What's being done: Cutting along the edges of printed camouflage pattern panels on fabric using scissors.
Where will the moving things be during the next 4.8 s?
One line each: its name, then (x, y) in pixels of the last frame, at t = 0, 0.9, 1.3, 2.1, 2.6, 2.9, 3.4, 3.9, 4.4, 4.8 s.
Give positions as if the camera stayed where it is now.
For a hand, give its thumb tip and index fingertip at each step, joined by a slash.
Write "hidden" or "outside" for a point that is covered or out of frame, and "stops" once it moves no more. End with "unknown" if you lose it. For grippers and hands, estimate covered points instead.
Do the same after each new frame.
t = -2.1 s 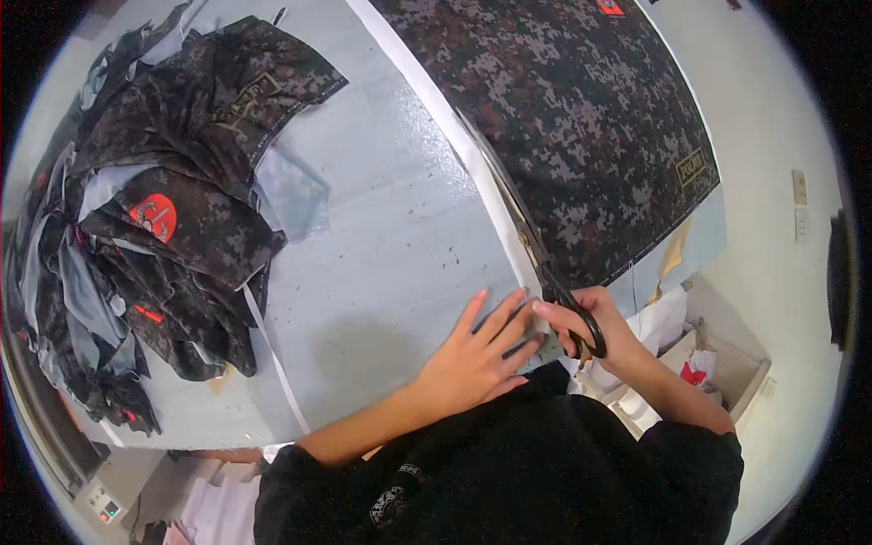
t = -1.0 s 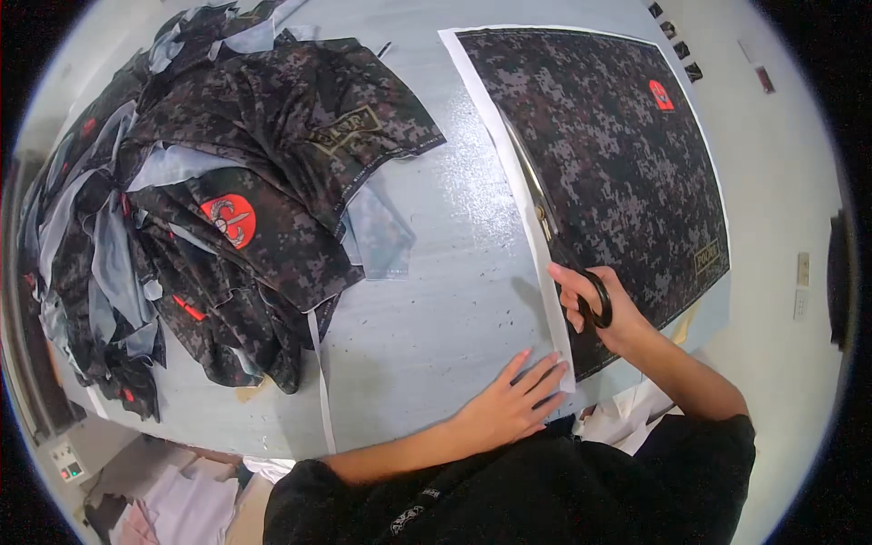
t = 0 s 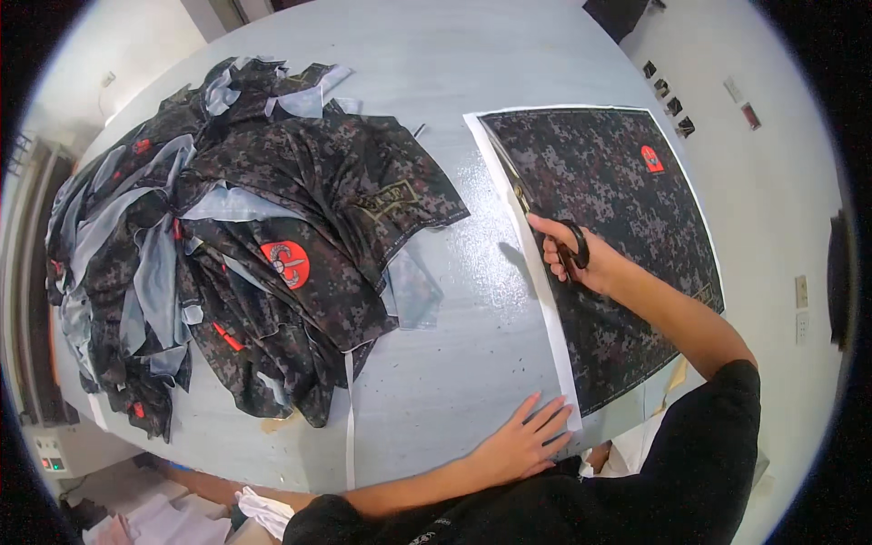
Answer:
large black-handled scissors: (525, 199) (687, 336) (714, 369) (733, 320) (696, 401) (637, 470) (592, 485) (589, 478) (586, 471) (592, 458)
camouflage panel with red shield: (606, 238) (675, 286) (653, 390) (662, 309) (675, 335) (652, 380) (652, 380) (642, 386) (638, 386) (644, 376)
white fabric strip: (535, 266) (628, 476) hidden hidden hidden hidden hidden hidden hidden hidden
white fabric strip: hidden hidden hidden (600, 325) (600, 325) (600, 325) (600, 325) (581, 388) (581, 387) (586, 381)
left hand: (552, 467)/(569, 434) (635, 445)/(639, 432) (620, 512)/(611, 483) (600, 196)/(589, 169) (620, 410)/(640, 377) (583, 445)/(601, 424) (583, 447)/(585, 435) (589, 432)/(584, 438) stops
right hand: (532, 217)/(555, 246) (667, 379)/(669, 387) (695, 404)/(693, 408) (720, 346)/(722, 354) (682, 431)/(680, 436) (631, 508)/(627, 508) (593, 524)/(599, 520) (589, 519)/(595, 516) (584, 511)/(592, 508) (592, 501)/(601, 497)

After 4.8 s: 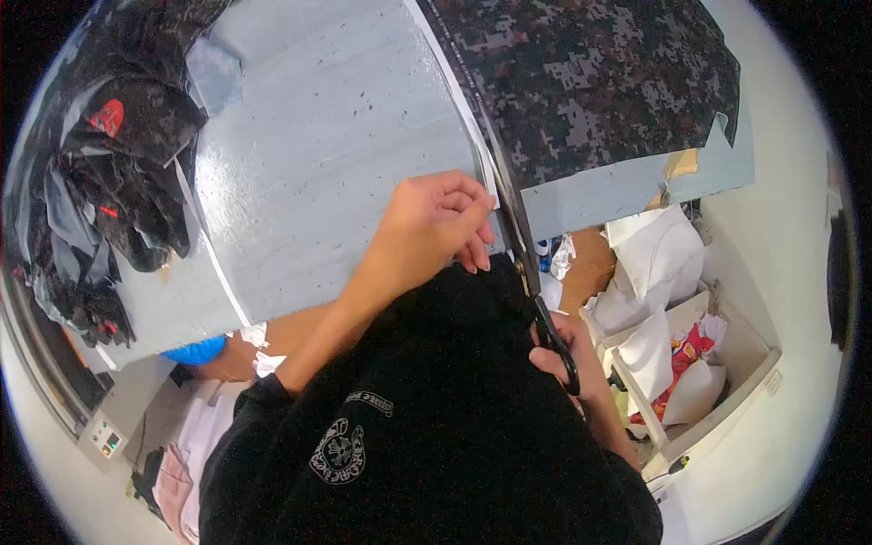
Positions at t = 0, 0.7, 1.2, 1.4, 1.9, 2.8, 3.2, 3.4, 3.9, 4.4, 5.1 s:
large black-handled scissors: (526, 268) (506, 199) (479, 142) (469, 113) (430, 49) outside outside outside outside hidden outside
camouflage panel with red shield: (586, 75) (548, 5) outside outside outside outside outside outside outside outside outside
white fabric strip: (458, 95) (423, 40) (393, 1) outside outside outside outside outside outside outside (471, 162)
left hand: (493, 199)/(489, 213) (476, 182)/(476, 196) (461, 176)/(464, 189) (456, 179)/(461, 189) (438, 173)/(446, 185) (409, 175)/(411, 191) (404, 182)/(405, 203) (399, 182)/(399, 202) (393, 194)/(394, 213) (389, 230)/(386, 248) (358, 31)/(364, 37)
right hand: (519, 355)/(543, 350) (513, 294)/(525, 305) (477, 226)/(502, 254) (467, 195)/(495, 225) (431, 117)/(454, 155) (362, 9)/(390, 51) outside outside outside unknown

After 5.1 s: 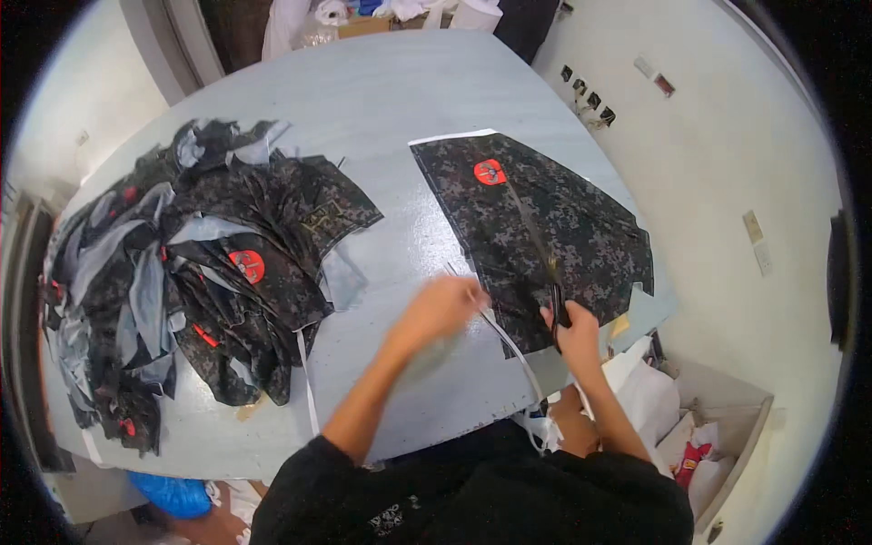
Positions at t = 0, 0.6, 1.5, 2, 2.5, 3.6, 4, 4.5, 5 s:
large black-handled scissors: (553, 270) (624, 320) (579, 185) (599, 282) (559, 457) (531, 442) (529, 442) (523, 434) (518, 411)
camouflage panel with red shield: (545, 234) (535, 342) (513, 285) (531, 258) (537, 327) (534, 341) (532, 343) (527, 341) (519, 310)
white fabric strip: (452, 135) (434, 377) (420, 325) (462, 303) (491, 348) (488, 362) (489, 363) (486, 361) (479, 336)
left hand: (484, 304)/(477, 304) (492, 439)/(484, 405) (474, 213)/(453, 180) (453, 194)/(440, 170) (501, 412)/(497, 402) (498, 407)/(503, 397) (496, 407)/(502, 395) (493, 405)/(498, 394) (495, 397)/(500, 389)
right hand: (545, 315)/(561, 323) (614, 359)/(624, 362) (582, 217)/(595, 221) (594, 321)/(598, 326) (563, 492)/(565, 490) (536, 482)/(545, 476) (534, 481)/(543, 476) (530, 471)/(542, 469) (522, 450)/(539, 452)

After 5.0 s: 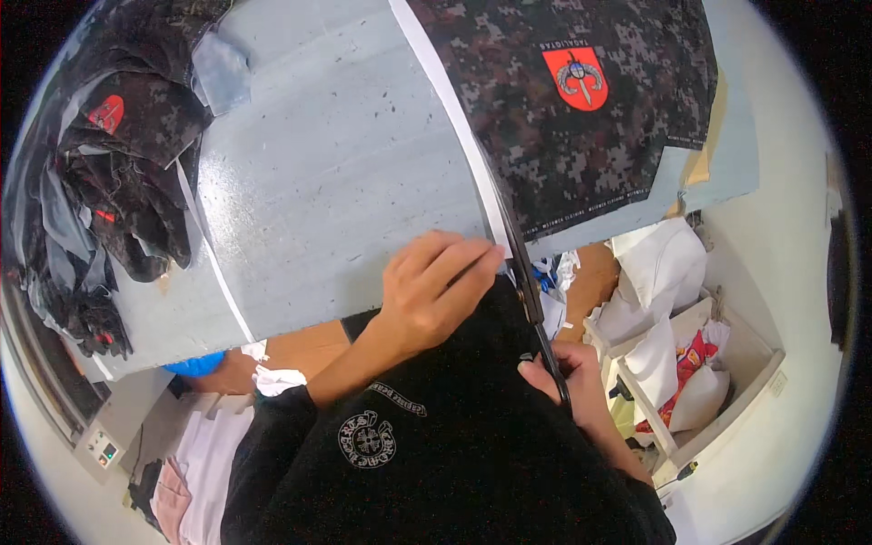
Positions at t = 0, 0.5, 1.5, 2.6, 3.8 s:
large black-handled scissors: (527, 289) (528, 238) (474, 80) outside hidden
camouflage panel with red shield: (565, 82) (570, 61) outside outside outside
white fabric strip: (461, 123) (453, 58) outside outside outside
left hand: (482, 265)/(493, 253) (497, 252)/(510, 240) (478, 249)/(483, 223) (436, 254)/(433, 230) (402, 263)/(399, 238)
right hand: (516, 371)/(542, 378) (519, 327)/(547, 343) (490, 172)/(521, 221) outside/(394, 34) unknown

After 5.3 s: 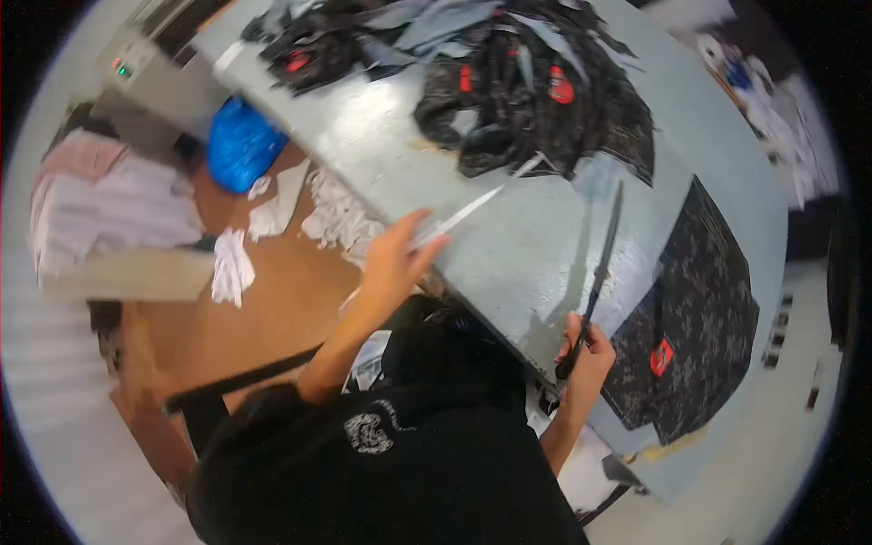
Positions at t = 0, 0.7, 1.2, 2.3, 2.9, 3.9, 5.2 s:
large black-handled scissors: (599, 277) (607, 285) (616, 262) (639, 236) (650, 178) (652, 190) (652, 190)
bunch of camouflage fabric: (538, 102) (538, 102) (538, 102) (552, 76) (532, 67) outside outside
white fabric strip: (466, 211) (378, 289) hidden hidden hidden hidden hidden
left hand: (431, 241)/(424, 224) (358, 327)/(338, 300) (371, 244)/(328, 206) (594, 23)/outside outside outside outside
right hand: (570, 314)/(565, 326) (565, 354)/(564, 340) (560, 316)/(586, 293) (686, 146)/(709, 136) (675, 93)/(687, 90) (575, 94)/(606, 100) (581, 77)/(631, 68)

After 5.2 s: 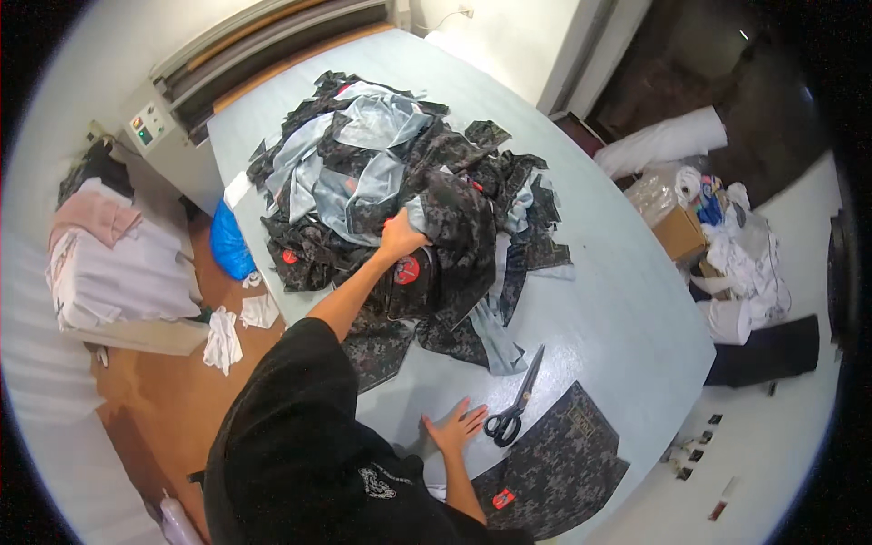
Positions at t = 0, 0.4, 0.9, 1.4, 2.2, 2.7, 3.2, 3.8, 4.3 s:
camouflage panel with red shield: (559, 470) (559, 470) (549, 479) (539, 476) (538, 474) (565, 470) (659, 439) (606, 434) (583, 429)
bunch of camouflage fabric: (436, 252) (440, 265) (442, 289) (442, 303) stops
left hand: (428, 239)/(410, 214) (435, 287)/(438, 262) (469, 318)/(463, 290) (494, 533)/(496, 518) (484, 533)/(481, 527) (566, 514)/(564, 510) (689, 499)/(691, 491) (560, 485)/(562, 481) (538, 476)/(537, 470)
right hand: (425, 417)/(471, 400) (470, 443)/(491, 431) (514, 510)/(528, 509) outside outside outside outside (621, 543)/(624, 543) (595, 532)/(599, 535)

